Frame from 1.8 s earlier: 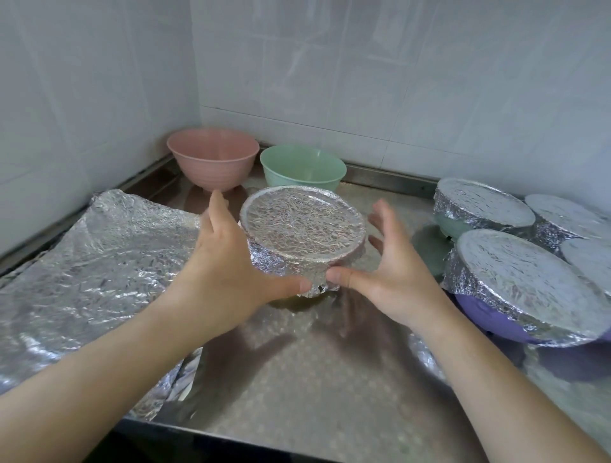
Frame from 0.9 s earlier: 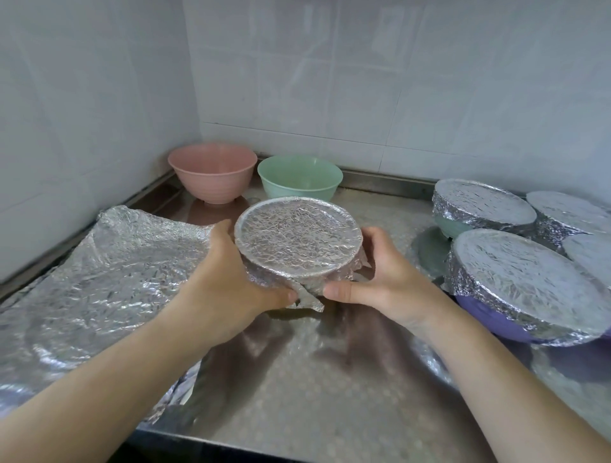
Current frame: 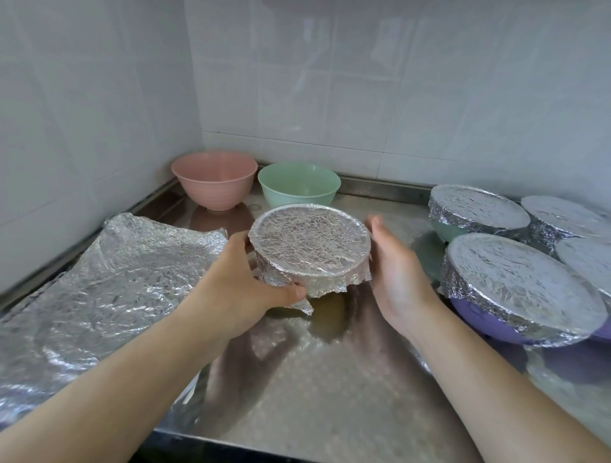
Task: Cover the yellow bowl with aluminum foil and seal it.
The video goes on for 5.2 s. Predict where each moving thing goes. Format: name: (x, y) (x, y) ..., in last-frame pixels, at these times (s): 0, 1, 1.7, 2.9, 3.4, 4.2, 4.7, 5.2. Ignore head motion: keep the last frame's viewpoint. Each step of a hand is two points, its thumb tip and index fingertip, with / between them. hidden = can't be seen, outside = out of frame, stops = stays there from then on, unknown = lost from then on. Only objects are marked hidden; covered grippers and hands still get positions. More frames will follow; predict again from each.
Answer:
foil-covered yellow bowl: (310, 253) (313, 268) stops
left hand: (311, 299)/(270, 238) (259, 235)/(270, 226) (320, 243)/(244, 224) (310, 322)/(270, 222) (314, 321)/(265, 224) (274, 309)/(268, 327) (297, 317)/(289, 321) (290, 323)/(286, 331)
right hand: (373, 207)/(352, 214) (377, 217)/(345, 227) (367, 222)/(333, 233) (339, 317)/(360, 224) (332, 318)/(364, 219) (348, 271)/(361, 222) (347, 273)/(361, 221) (344, 298)/(366, 227)

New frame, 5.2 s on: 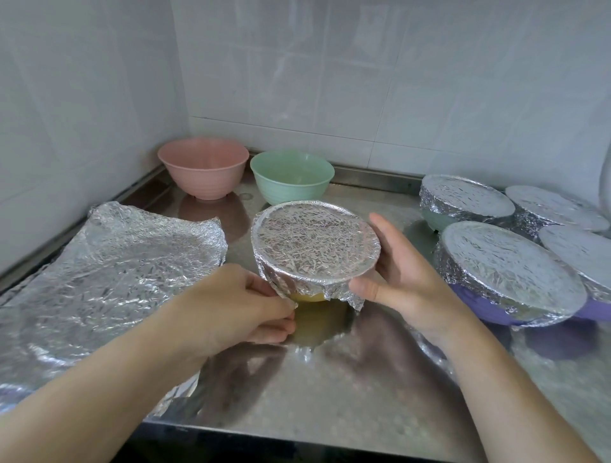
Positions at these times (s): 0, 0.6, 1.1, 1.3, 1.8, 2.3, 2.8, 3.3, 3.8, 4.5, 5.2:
left hand: (292, 312)/(288, 320) (283, 254)/(279, 270) (288, 252)/(278, 267) (289, 251)/(279, 267) (289, 251)/(281, 266) (286, 253)/(281, 270) (289, 252)/(282, 268) (289, 251)/(278, 279) (287, 249)/(284, 283) (338, 294)/(279, 208) (323, 317)/(257, 193)
right hand: (348, 285)/(364, 216) (344, 295)/(355, 289) (359, 287)/(367, 317) (358, 285)/(375, 320) (360, 301)/(366, 314) (373, 276)/(375, 258) (374, 270)/(374, 260) (363, 254)/(365, 274) (359, 259)/(347, 273) (330, 287)/(357, 214) (329, 303)/(342, 231)

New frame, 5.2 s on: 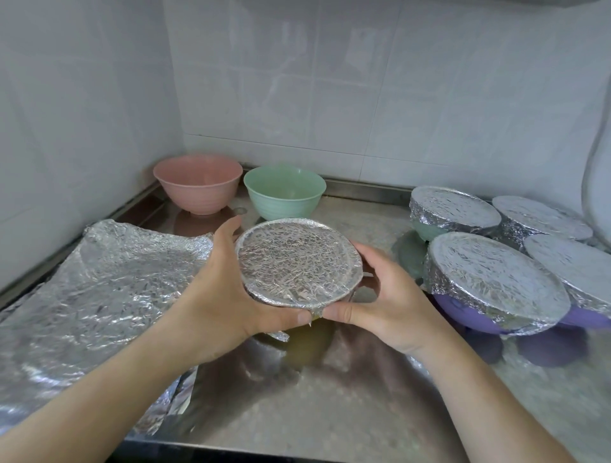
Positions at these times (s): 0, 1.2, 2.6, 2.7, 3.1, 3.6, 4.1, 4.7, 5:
left hand: (313, 331)/(249, 210) (315, 320)/(256, 209) (280, 230)/(302, 228) (281, 230)/(301, 228) (281, 227)/(300, 226) (247, 250)/(230, 271) (267, 285)/(254, 315) (268, 288)/(261, 305) (281, 344)/(278, 345)
right hand: (320, 317)/(332, 245) (345, 268)/(338, 242) (352, 242)/(329, 234) (352, 243)/(329, 233) (354, 240)/(329, 233) (354, 263)/(361, 277) (354, 263)/(353, 283) (352, 264)/(354, 287) (353, 265)/(349, 282)

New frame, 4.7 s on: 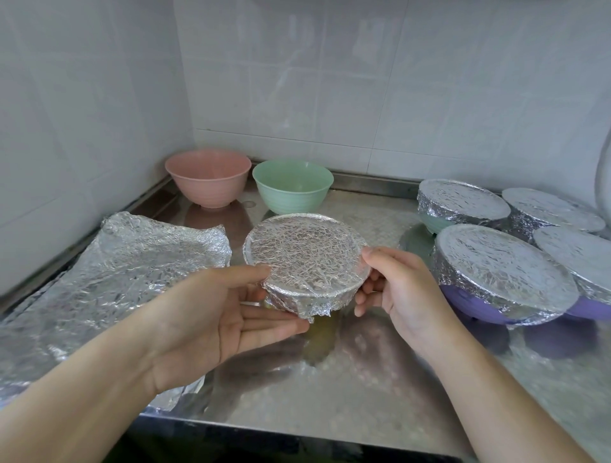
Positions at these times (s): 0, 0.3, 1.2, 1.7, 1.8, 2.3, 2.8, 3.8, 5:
left hand: (277, 276)/(271, 293) (290, 329)/(287, 330) (298, 311)/(285, 306) (297, 310)/(293, 312) (300, 309)/(295, 311) (288, 311)/(298, 317) (295, 322)/(293, 325) (315, 306)/(267, 253) (252, 261)/(258, 253)
right hand: (359, 254)/(361, 277) (360, 256)/(356, 272) (360, 260)/(361, 275) (359, 261)/(359, 282) (358, 261)/(359, 282) (358, 261)/(363, 285) (358, 259)/(363, 285) (324, 302)/(336, 242) (377, 274)/(365, 251)

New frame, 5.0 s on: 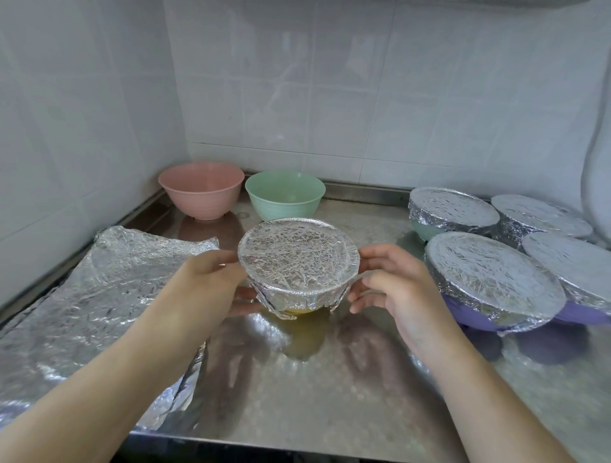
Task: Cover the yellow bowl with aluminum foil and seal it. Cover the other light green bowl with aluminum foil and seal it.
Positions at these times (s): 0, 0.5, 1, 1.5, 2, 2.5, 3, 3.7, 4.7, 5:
foil-covered yellow bowl: (299, 267) (333, 249) (362, 227) (371, 215) stops
light green bowl with chopped red food: (284, 195) (284, 195) (284, 195) (284, 195) (283, 201) (310, 338) (272, 387) stops
aluminum foil sheet: (115, 304) (115, 304) (115, 304) (115, 304) (115, 304) (115, 304) (115, 304) (70, 326) (155, 258) (218, 268)
left hand: (243, 273)/(250, 265) (307, 259)/(310, 264) (353, 236)/(349, 247) (334, 224)/(315, 202) (284, 217)/(276, 221) (283, 345)/(281, 341) (223, 347)/(234, 296) (138, 394)/(161, 334) (100, 294)/(148, 269) (190, 458)/(233, 292)
right hand: (367, 284)/(356, 261) (372, 279)/(369, 247) (372, 273)/(390, 230) (367, 261)/(392, 215) (356, 285)/(367, 238) (355, 370)/(352, 307) (374, 365)/(391, 285) (111, 415)/(142, 368) (196, 205)/(172, 251) (269, 252)/(229, 247)

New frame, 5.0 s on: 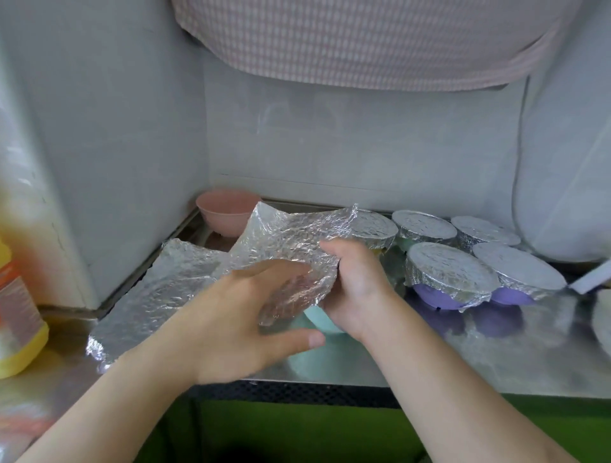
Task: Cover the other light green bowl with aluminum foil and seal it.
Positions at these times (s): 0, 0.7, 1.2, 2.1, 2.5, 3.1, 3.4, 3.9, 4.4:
light green bowl with chopped red food: (325, 319) (325, 319) (325, 319) hidden hidden hidden hidden hidden (359, 294)
aluminum foil sheet: (291, 258) (323, 278) (319, 283) (317, 301) (324, 305) (326, 299) (324, 299) (325, 306) (319, 309)
left hand: (316, 332)/(312, 266) (292, 247)/(280, 272) (291, 250)/(284, 273) (336, 265)/(319, 262) (334, 264)/(323, 268) (344, 277)/(325, 260) (337, 282)/(318, 276) (333, 263)/(331, 275) (317, 271)/(312, 273)
right hand: (319, 248)/(292, 246) (383, 258)/(389, 271) (381, 263)/(393, 281) (343, 263)/(341, 241) (353, 266)/(343, 256) (358, 277)/(358, 254) (353, 266)/(352, 242) (356, 267)/(352, 252) (362, 271)/(361, 264)

